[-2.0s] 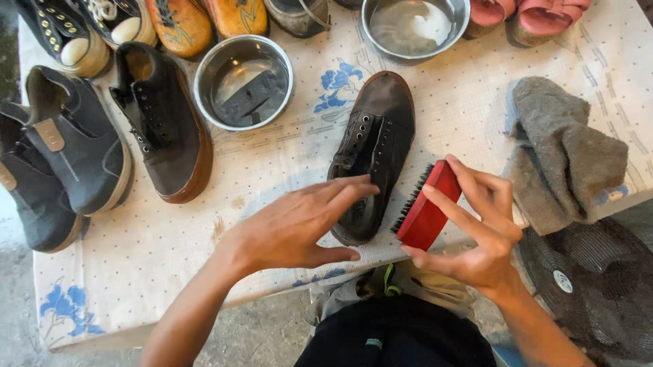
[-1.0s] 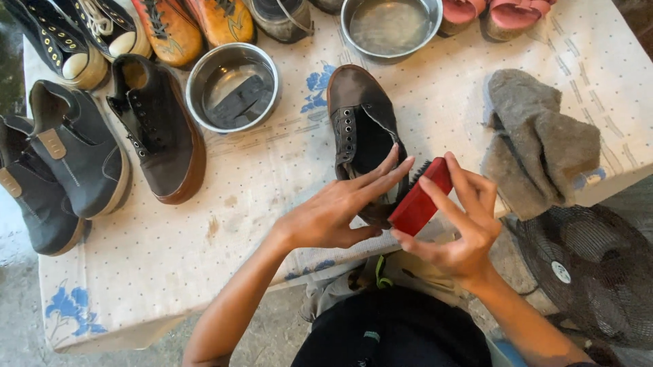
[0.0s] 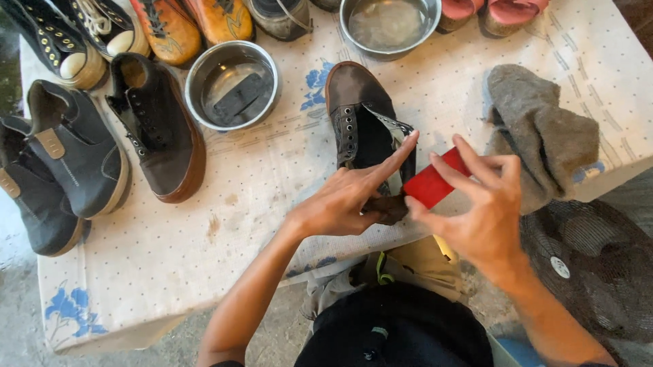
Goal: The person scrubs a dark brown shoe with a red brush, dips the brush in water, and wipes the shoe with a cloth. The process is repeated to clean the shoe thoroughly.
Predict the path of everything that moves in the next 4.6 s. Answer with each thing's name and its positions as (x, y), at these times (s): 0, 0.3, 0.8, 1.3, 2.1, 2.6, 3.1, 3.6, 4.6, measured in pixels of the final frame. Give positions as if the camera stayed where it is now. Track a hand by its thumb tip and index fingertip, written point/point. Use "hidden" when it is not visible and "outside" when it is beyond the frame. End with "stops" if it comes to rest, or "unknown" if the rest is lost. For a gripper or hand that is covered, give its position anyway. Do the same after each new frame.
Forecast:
red brush with black bristles: (436, 179) (429, 180) (431, 181) (436, 181) (429, 180) (412, 189) (406, 190) (417, 184) (432, 178)
left hand: (383, 214)/(415, 138) (387, 215)/(411, 134) (375, 210)/(407, 133) (377, 211)/(405, 131) (384, 218)/(400, 130) (366, 213)/(398, 130) (374, 210)/(399, 128) (372, 213)/(399, 128) (385, 212)/(397, 125)
right hand: (405, 201)/(435, 156) (396, 202)/(429, 159) (397, 200)/(429, 155) (399, 203)/(428, 162) (389, 201)/(423, 158) (374, 213)/(403, 166) (371, 217)/(399, 170) (381, 209)/(409, 163) (399, 192)/(430, 161)

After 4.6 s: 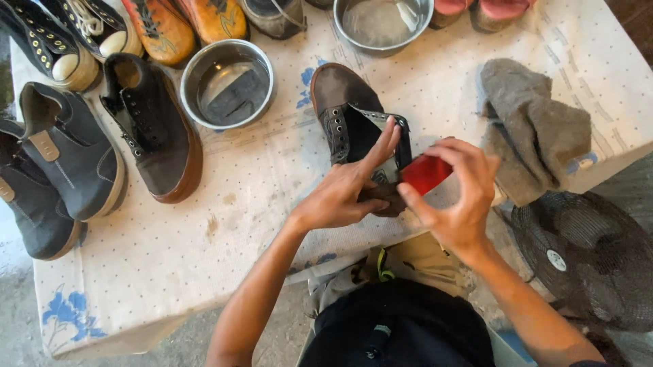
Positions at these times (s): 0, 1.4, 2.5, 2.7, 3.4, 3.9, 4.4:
red brush with black bristles: (428, 170) (420, 167) (401, 189) (440, 167) (408, 186) (422, 165) (437, 153)
left hand: (384, 206)/(393, 118) (375, 205)/(393, 114) (371, 196)/(390, 119) (388, 201)/(387, 120) (369, 198)/(391, 117) (388, 198)/(390, 118) (385, 212)/(387, 120)
right hand: (396, 186)/(426, 154) (386, 177)/(414, 146) (370, 209)/(392, 166) (419, 181)/(432, 142) (382, 205)/(404, 161) (399, 182)/(418, 142) (428, 176)/(437, 129)

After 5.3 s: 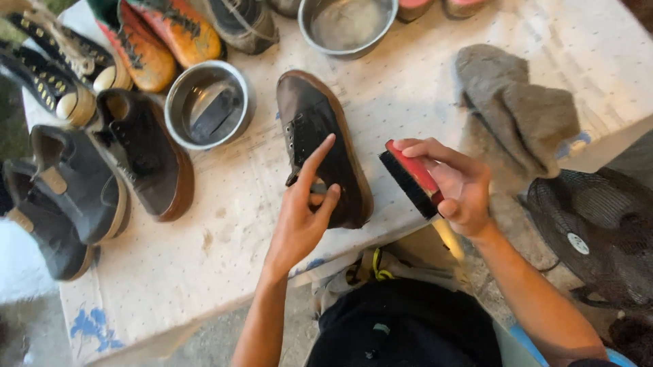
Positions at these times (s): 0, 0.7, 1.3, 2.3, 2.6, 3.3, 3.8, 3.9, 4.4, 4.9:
dark brown shoe: (323, 149) (310, 148) (301, 152) (311, 156) (321, 151) (333, 150) (325, 148) (320, 149) (309, 157) (285, 169)
red brush with black bristles: (410, 179) (329, 212) (309, 187) (364, 110) (379, 135) (373, 143) stops
gray cloth: (512, 114) (512, 114) (512, 114) (512, 114) (512, 114) (497, 118) (445, 117) (436, 119) (362, 130) (331, 150)
left hand: (330, 188)/(328, 139) (328, 189)/(316, 152) (305, 179)/(289, 137) (277, 179)/(281, 135) (278, 176)/(294, 132) (314, 134)/(316, 102) (290, 139)/(296, 89) (271, 162)/(278, 102) (273, 223)/(275, 145) (253, 247)/(268, 146)
right hand: (446, 217)/(407, 154) (333, 254)/(326, 196) (331, 224)/(309, 175) (387, 109)/(389, 62) (393, 168)/(407, 99) (510, 117)/(495, 77) (476, 90)/(477, 72) (458, 96)/(462, 61) (367, 144)/(386, 100) (352, 192)/(299, 155)

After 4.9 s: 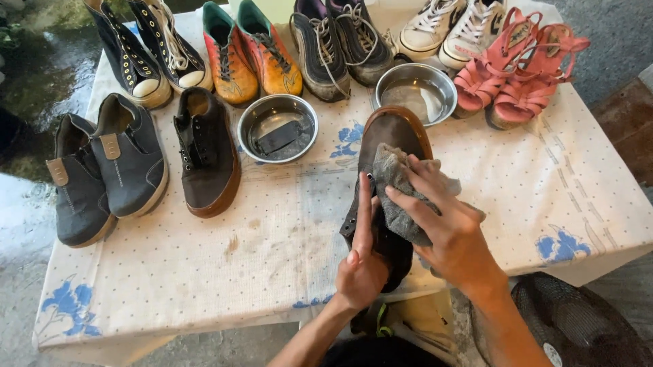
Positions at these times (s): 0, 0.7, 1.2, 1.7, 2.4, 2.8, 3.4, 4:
dark brown shoe: (388, 196) (380, 189) (375, 193) (370, 196) (360, 191) (364, 188) stops
gray cloth: (413, 194) (415, 269) (406, 198) (400, 251) (390, 201) (391, 243) (405, 238) (415, 273)
left hand: (355, 250)/(364, 174) (307, 226)/(326, 165) (323, 256)/(337, 176) (319, 255)/(329, 179) (302, 244)/(315, 180) (302, 238)/(317, 173) (298, 206)/(316, 160) (311, 200)/(324, 151)
right hand: (407, 236)/(390, 189) (428, 289)/(403, 244) (370, 209)/(390, 174) (366, 262)/(379, 230) (374, 211)/(386, 175) (376, 259)/(368, 227) (398, 249)/(395, 222) (402, 294)/(389, 251)

